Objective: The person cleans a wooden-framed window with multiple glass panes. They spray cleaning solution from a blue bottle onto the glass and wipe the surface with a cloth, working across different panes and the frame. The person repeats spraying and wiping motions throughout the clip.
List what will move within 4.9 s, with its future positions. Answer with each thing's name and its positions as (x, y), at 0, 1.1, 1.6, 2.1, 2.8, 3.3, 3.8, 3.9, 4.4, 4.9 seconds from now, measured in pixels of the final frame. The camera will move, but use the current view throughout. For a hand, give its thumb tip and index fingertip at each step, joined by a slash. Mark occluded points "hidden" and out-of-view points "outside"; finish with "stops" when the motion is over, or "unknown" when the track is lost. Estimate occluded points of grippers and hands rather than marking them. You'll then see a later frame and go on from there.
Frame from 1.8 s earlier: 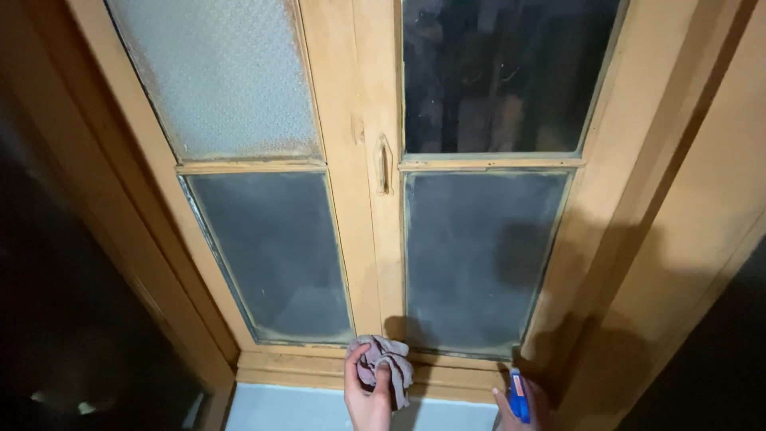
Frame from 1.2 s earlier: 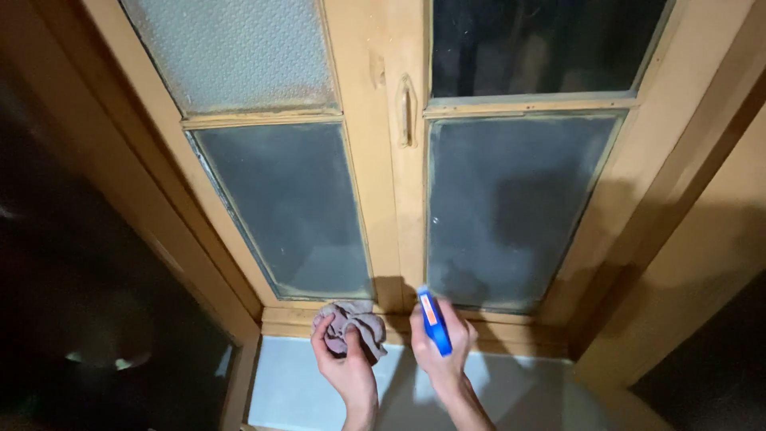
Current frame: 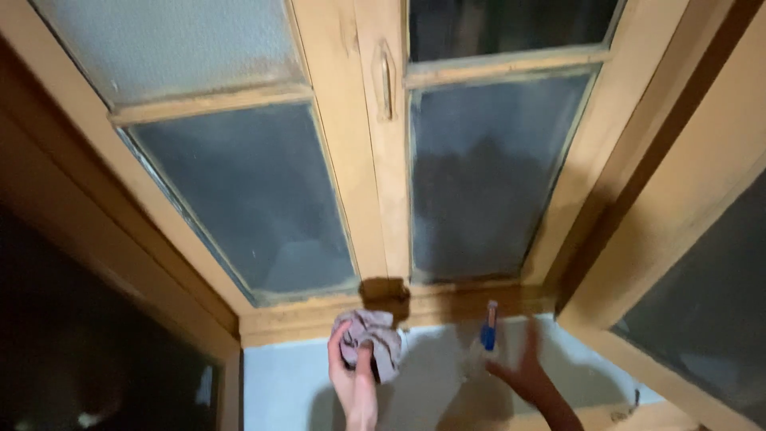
grey-purple cleaning cloth: (370, 342) (321, 17) outside outside outside outside outside outside outside outside
left hand: (366, 346)/(351, 326) outside (297, 7)/outside outside outside outside outside outside outside (309, 7)/outside
right hand: (485, 365)/(531, 320) (320, 42)/outside outside outside outside outside outside outside outside outside

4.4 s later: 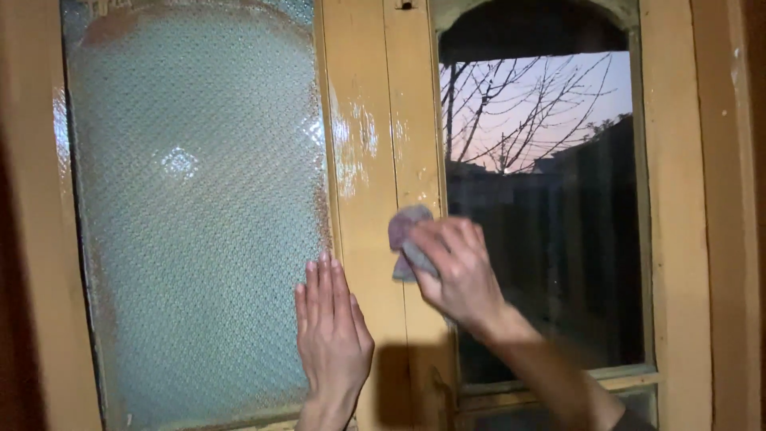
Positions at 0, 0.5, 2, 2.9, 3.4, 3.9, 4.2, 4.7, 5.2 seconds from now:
grey-purple cleaning cloth: (410, 242) (385, 143) (359, 364) outside (349, 341) outside outside (400, 412) outside
left hand: (348, 299)/(335, 263) (351, 315)/(336, 278) outside outside outside outside outside outside outside
right hand: (414, 258)/(410, 234) (385, 153)/(377, 117) (363, 385)/(348, 353) outside (345, 354)/(343, 327) outside outside (417, 414)/(407, 387) outside/(433, 413)

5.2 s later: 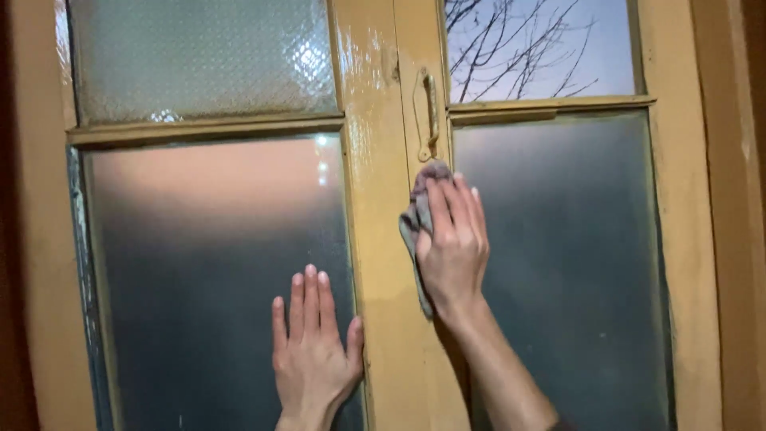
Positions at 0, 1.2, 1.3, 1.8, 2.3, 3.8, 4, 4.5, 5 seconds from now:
grey-purple cleaning cloth: (423, 218) outside outside outside outside (386, 304) (392, 301) (397, 182) (402, 59)
left hand: (358, 320)/(320, 274) (361, 318)/(323, 270) (362, 317)/(323, 270) (361, 325)/(326, 276) (362, 328)/(329, 281) (367, 341)/(332, 291) (366, 344)/(331, 294) (373, 272)/(343, 223) (354, 110)/(329, 62)
right hand: (436, 229)/(431, 188) outside/(451, 425) outside outside outside (384, 284)/(374, 248) (387, 273)/(376, 238) (399, 160)/(388, 131) (402, 39)/outside

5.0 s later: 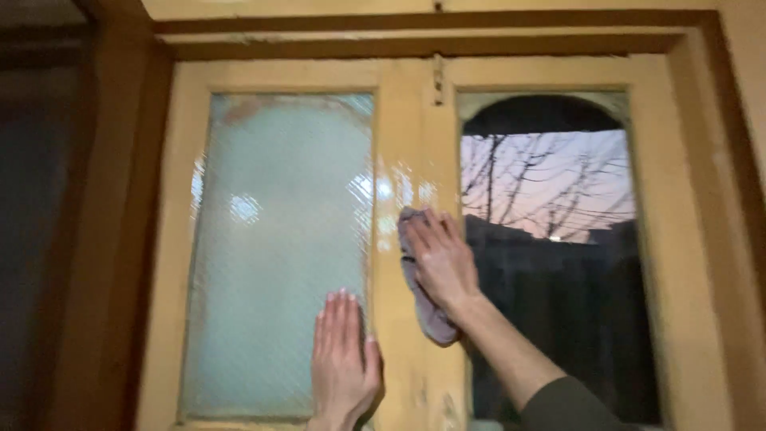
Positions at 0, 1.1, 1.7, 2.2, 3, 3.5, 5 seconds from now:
grey-purple cleaning cloth: (423, 275) (383, 127) (382, 135) (352, 123) (433, 114) (522, 138) (487, 125)
left hand: (371, 339)/(354, 298) (278, 157)/(248, 128) (275, 161)/(249, 135) (276, 160)/(248, 136) (281, 160)/(256, 133) (465, 167)/(449, 132) (465, 159)/(441, 134)
right hand: (425, 255)/(409, 225) (376, 104)/(374, 100) (377, 110)/(372, 97) (319, 112)/(320, 99) (448, 81)/(437, 49) (501, 93)/(499, 73) (452, 97)/(449, 91)

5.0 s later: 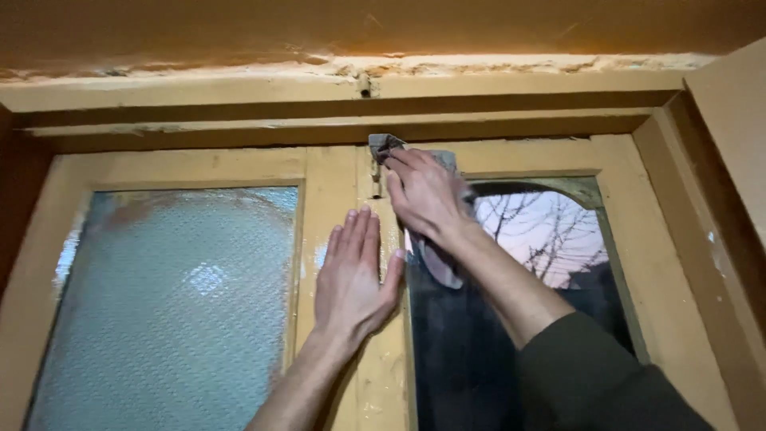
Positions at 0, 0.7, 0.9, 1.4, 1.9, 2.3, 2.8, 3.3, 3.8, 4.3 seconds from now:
grey-purple cleaning cloth: (433, 204) (461, 204) (497, 207) (590, 214) (632, 223) (641, 262) (688, 397) outside (636, 250) (690, 377)
left hand: (401, 253)/(375, 219) (402, 252)/(374, 219) (400, 253)/(374, 220) (406, 257)/(372, 221) (405, 258)/(370, 217) (399, 255)/(367, 217) (509, 373)/(491, 311) outside/(522, 382) outside/(550, 399) outside
right hand: (390, 174)/(388, 167) (413, 171)/(414, 156) (457, 166)/(461, 157) (567, 161)/(568, 151) (611, 155)/(607, 169) (608, 219)/(624, 189) (653, 355)/(654, 311) outside (620, 217)/(613, 198) (666, 346)/(663, 319)

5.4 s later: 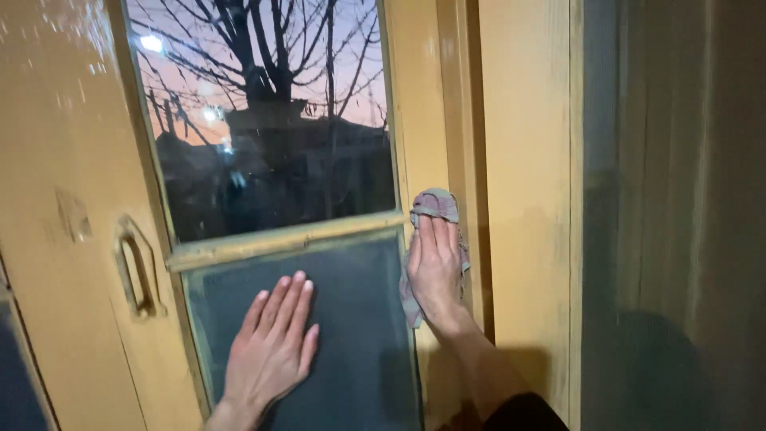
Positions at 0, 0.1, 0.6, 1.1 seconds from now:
grey-purple cleaning cloth: (432, 245) (432, 246) (456, 269) (482, 266)
left hand: (320, 330)/(311, 281) (318, 332)/(307, 284) (323, 276)/(299, 209) (318, 181)/(298, 111)
right hand: (420, 233)/(420, 212) (422, 234)/(424, 214) (441, 253)/(439, 237) (465, 257)/(462, 238)

